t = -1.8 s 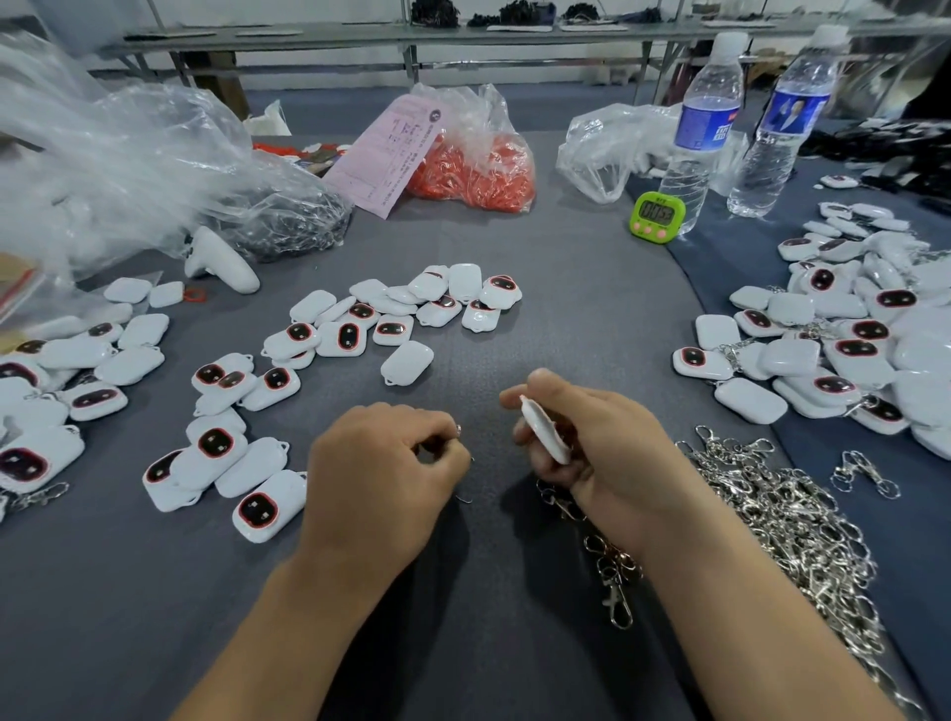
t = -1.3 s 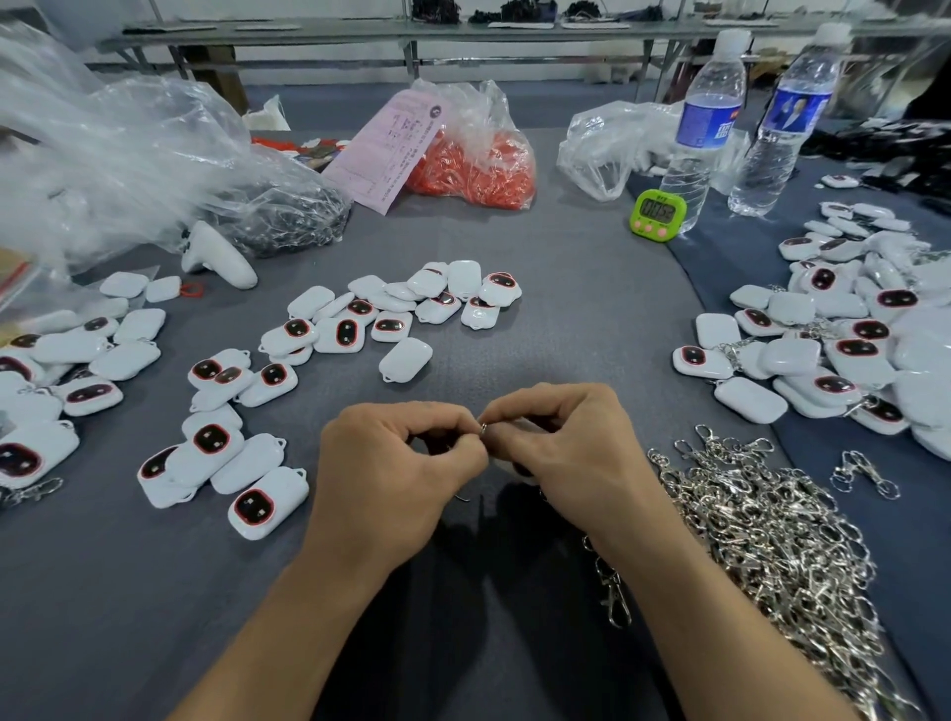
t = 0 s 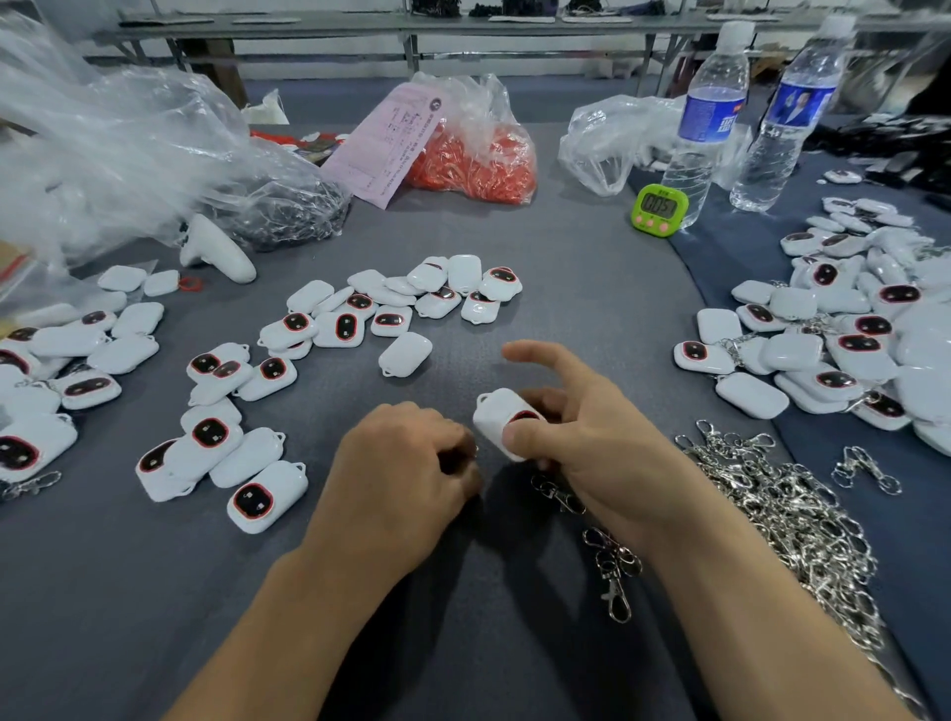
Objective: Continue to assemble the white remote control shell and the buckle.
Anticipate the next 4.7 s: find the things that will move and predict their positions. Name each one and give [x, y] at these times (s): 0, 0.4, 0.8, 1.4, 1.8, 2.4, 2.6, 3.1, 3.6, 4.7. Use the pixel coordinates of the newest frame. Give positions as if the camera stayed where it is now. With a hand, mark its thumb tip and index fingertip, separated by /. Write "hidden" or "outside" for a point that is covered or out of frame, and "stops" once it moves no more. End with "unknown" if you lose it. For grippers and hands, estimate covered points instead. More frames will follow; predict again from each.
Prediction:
metal swivel buckle with ring: [473, 450] [468, 453] [479, 455] [479, 454] [479, 458] [480, 457] [481, 457] [491, 457] [496, 449] [471, 425]
left hand: [475, 465]/[466, 464] [481, 465]/[485, 455] [481, 467]/[490, 448] [477, 467]/[486, 452] [479, 468]/[492, 452] [483, 459]/[480, 456] [482, 455]/[485, 448] [501, 445]/[496, 434] [496, 425]/[505, 432] [468, 428]/[451, 458]
right hand: [500, 441]/[492, 362] [520, 415]/[503, 376] [504, 427]/[488, 411] [509, 424]/[491, 407] [505, 428]/[485, 414] [508, 437]/[485, 427] [513, 435]/[492, 416] [525, 422]/[505, 410] [514, 404]/[499, 390] [502, 399]/[485, 378]

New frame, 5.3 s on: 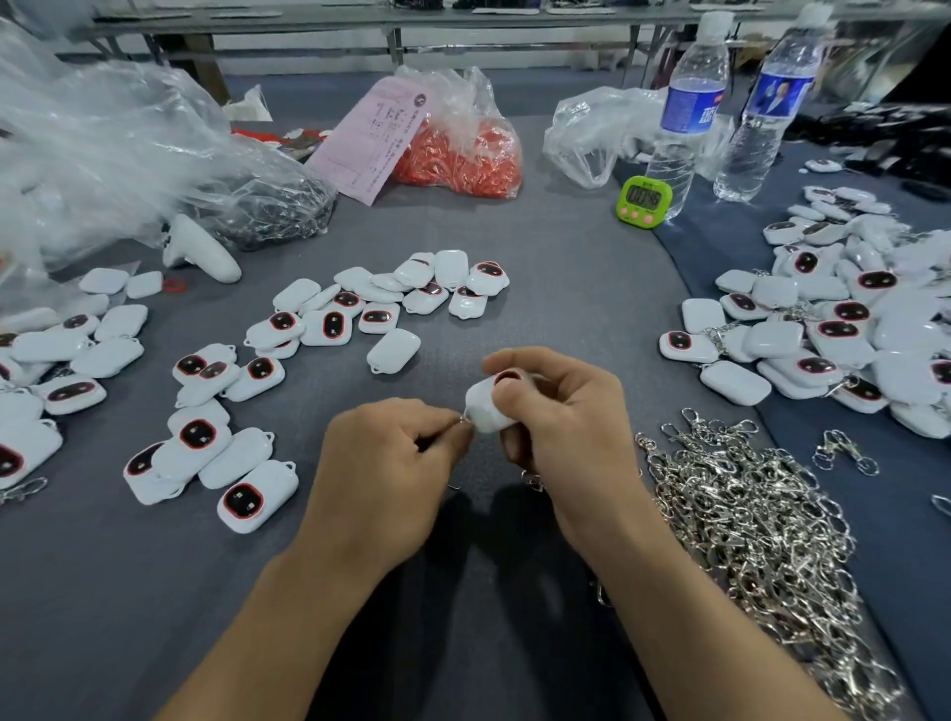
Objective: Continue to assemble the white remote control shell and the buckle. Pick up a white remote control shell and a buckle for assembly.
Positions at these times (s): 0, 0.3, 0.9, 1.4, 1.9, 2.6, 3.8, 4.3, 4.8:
white remote control shell: [498, 400] [497, 398] [473, 410] [503, 403] [712, 282] [701, 317] stops
white remote control shell: [392, 351] [392, 351] [392, 351] [392, 351] [392, 351] [407, 355] [533, 389] [529, 411] [506, 426]
metal swivel buckle with ring: [465, 419] [463, 413] [466, 417] [469, 420] [669, 249] hidden hidden hidden hidden
metal swivel buckle with ring: [532, 479] [532, 479] [532, 479] [532, 479] [532, 479] [540, 479] [466, 441] [454, 442] [437, 435]
left hand: [468, 421]/[462, 447] [475, 412]/[480, 432] [440, 468]/[431, 492] [470, 426]/[457, 461] [437, 417]/[436, 427] [427, 373]/[383, 313] [445, 445]/[476, 423] [453, 439]/[450, 413] [443, 437]/[462, 409]
right hand: [499, 390]/[482, 373] [506, 388]/[486, 373] [459, 408]/[441, 397] [504, 395]/[489, 380] [717, 297]/[688, 305] [515, 512]/[501, 466] [531, 368]/[519, 375] [486, 432]/[506, 416] [467, 448]/[473, 436]

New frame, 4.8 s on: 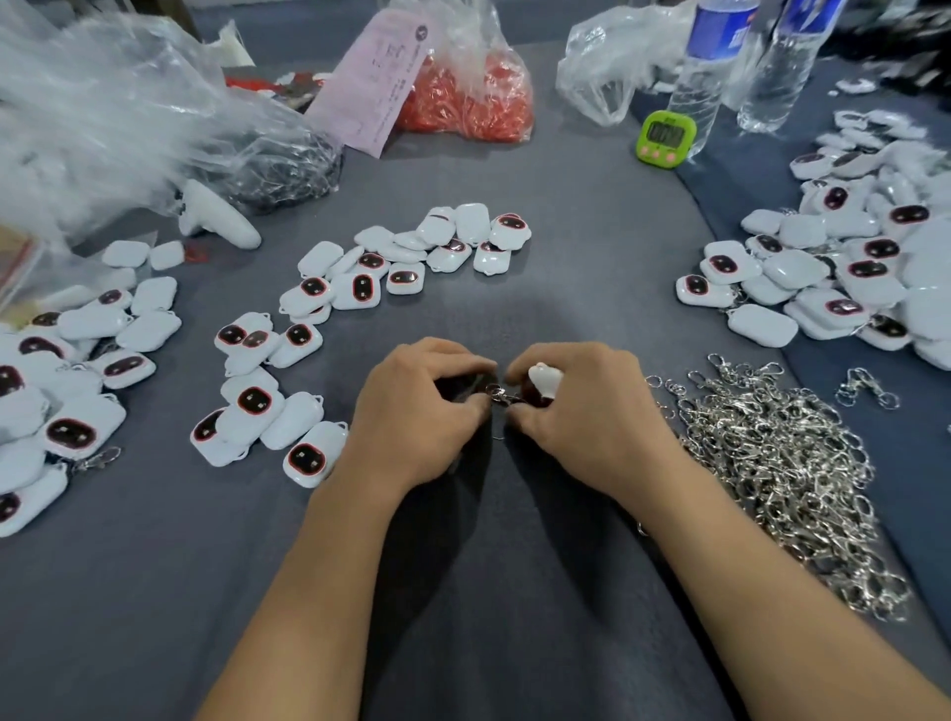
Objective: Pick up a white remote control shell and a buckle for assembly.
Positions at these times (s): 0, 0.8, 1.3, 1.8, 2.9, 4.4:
white remote control shell: [547, 381] [567, 352] [560, 357] [580, 341] [585, 346] [556, 357]
metal swivel buckle with ring: [501, 394] [495, 363] [508, 371] [526, 363] [542, 368] [525, 372]
left hand: [483, 392]/[499, 365] [501, 348]/[499, 340] [513, 359]/[517, 346] [529, 365]/[533, 353] [536, 372]/[543, 362] [523, 383]/[537, 369]
right hand: [507, 401]/[512, 390] [519, 359]/[517, 358] [513, 374]/[517, 378] [536, 356]/[535, 363] [543, 355]/[534, 353] [555, 351]/[551, 340]

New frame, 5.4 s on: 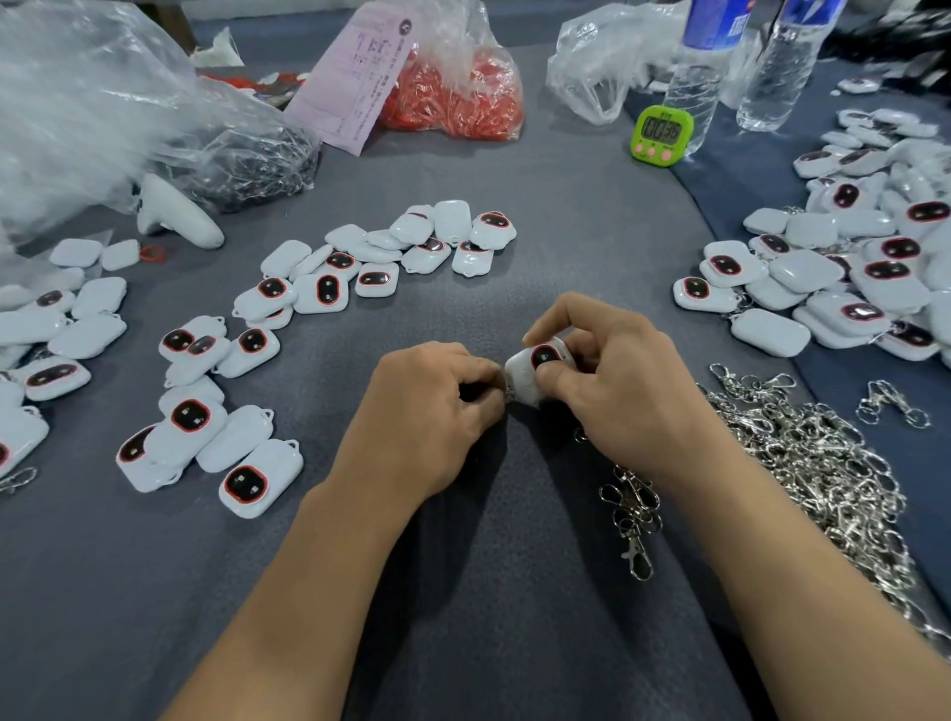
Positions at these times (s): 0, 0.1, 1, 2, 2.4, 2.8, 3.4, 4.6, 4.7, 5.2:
white remote control shell: [538, 370] [538, 375] [557, 360] [555, 349] [559, 351] [562, 351] [536, 353] [556, 340] [544, 351] [560, 335]
metal swivel buckle with ring: [504, 392] [504, 393] [515, 393] [510, 354] [512, 363] [513, 365] [507, 377] [523, 351] [518, 379] [515, 368]
left hand: [501, 393]/[513, 388] [504, 394]/[509, 390] [532, 394]/[536, 377] [522, 361]/[528, 327] [511, 363]/[520, 341] [519, 366]/[527, 358] [501, 384]/[497, 388] [531, 356]/[544, 361] [517, 376]/[513, 405] [526, 344]/[539, 342]
right hand: [541, 361]/[533, 353] [538, 366]/[533, 358] [560, 351]/[550, 333] [561, 350]/[550, 331] [564, 352]/[556, 332] [567, 350]/[556, 332] [534, 348]/[525, 328] [568, 327]/[562, 306] [554, 336]/[541, 316] [568, 326]/[555, 306]

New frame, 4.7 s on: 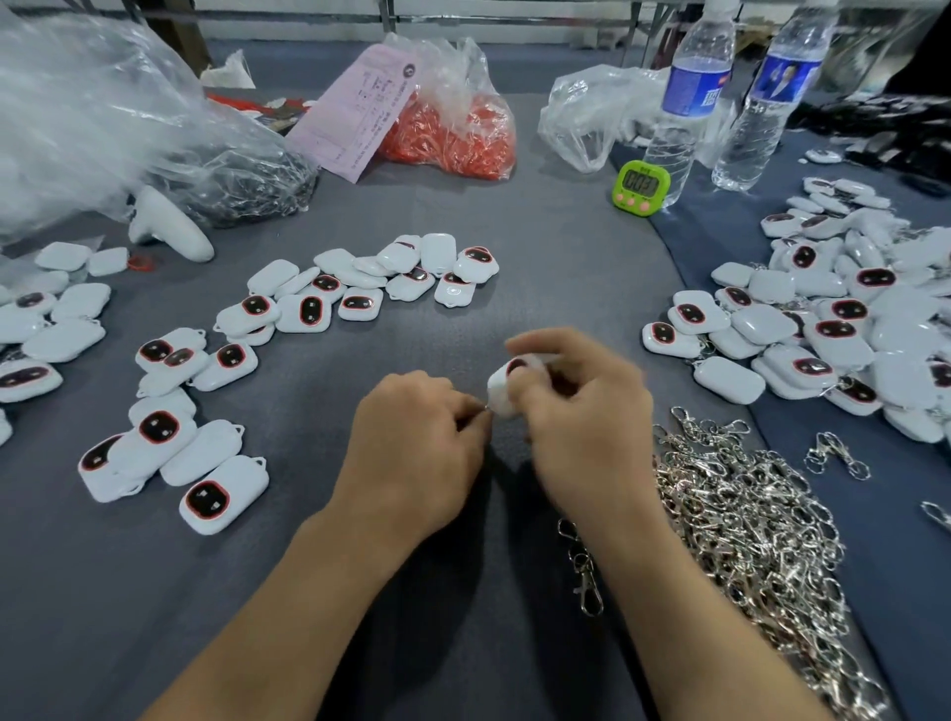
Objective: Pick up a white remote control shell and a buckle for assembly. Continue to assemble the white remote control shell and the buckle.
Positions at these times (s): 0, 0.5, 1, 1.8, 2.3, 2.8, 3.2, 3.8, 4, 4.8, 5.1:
white remote control shell: [516, 384] [531, 370] [491, 388] [491, 396] [757, 331] [737, 351] stops
white remote control shell: [224, 366] [224, 366] [224, 366] [224, 366] [224, 366] [325, 365] [404, 364] [449, 381] [456, 361] [524, 385] [517, 393]
white remote control shell: [223, 494] [223, 494] [223, 494] [223, 494] [223, 494] [223, 494] [265, 471] [281, 469] stops
metal swivel buckle with ring: [487, 409] [484, 399] [463, 401] hidden hidden hidden hidden hidden hidden hidden hidden
metal swivel buckle with ring: [552, 466] [552, 466] [552, 466] [552, 466] [552, 466] [552, 466] [522, 450] [475, 426] [447, 436] [464, 393] [460, 424]
left hand: [487, 407]/[482, 434] [496, 377]/[508, 375] [460, 410]/[453, 424] [453, 419]/[453, 426] [453, 391]/[447, 386] [342, 374]/[282, 340] [411, 376]/[388, 310] [461, 358]/[429, 415] [472, 347]/[470, 360] [466, 386]/[470, 382] [472, 390]/[483, 382]
right hand: [523, 371]/[511, 351] [538, 361]/[526, 342] [485, 382]/[477, 364] [476, 397]/[479, 387] [566, 324]/[564, 313] [547, 388]/[570, 376] [515, 424]/[530, 433] [483, 405]/[468, 398] [485, 358]/[470, 363] [481, 405]/[484, 377] [483, 392]/[476, 401]

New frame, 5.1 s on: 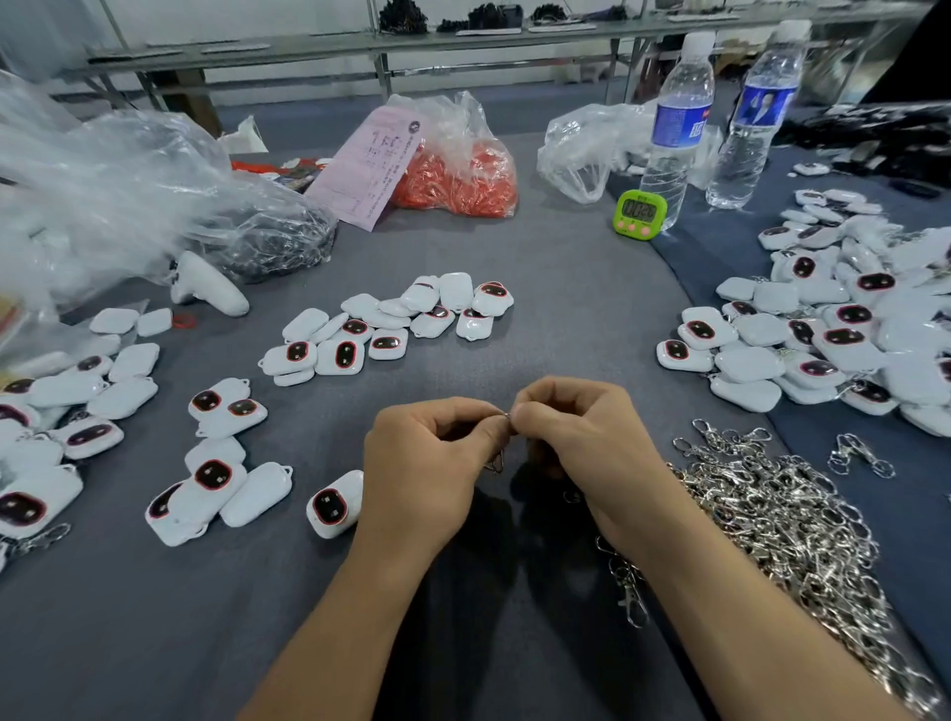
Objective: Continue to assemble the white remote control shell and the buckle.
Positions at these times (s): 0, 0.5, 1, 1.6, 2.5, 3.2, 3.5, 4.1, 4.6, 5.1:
white remote control shell: [548, 418] [537, 430] [549, 427] [560, 427] [560, 422] [541, 414] [528, 423] [528, 430] [541, 415] [542, 406]
left hand: [503, 418]/[514, 410] [494, 423]/[511, 400] [500, 423]/[512, 402] [509, 452]/[520, 437] [491, 436]/[498, 434] [499, 446]/[496, 444] [501, 444]/[508, 438] [500, 443]/[502, 448] [512, 428]/[517, 419] [519, 424]/[528, 422]
right hand: [513, 419]/[509, 428] [506, 431]/[501, 427] [510, 431]/[507, 430] [522, 438]/[511, 436] [500, 434]/[502, 430] [532, 421]/[516, 379] [528, 427]/[513, 406] [530, 434]/[509, 415] [538, 416]/[522, 407] [537, 409]/[522, 394]

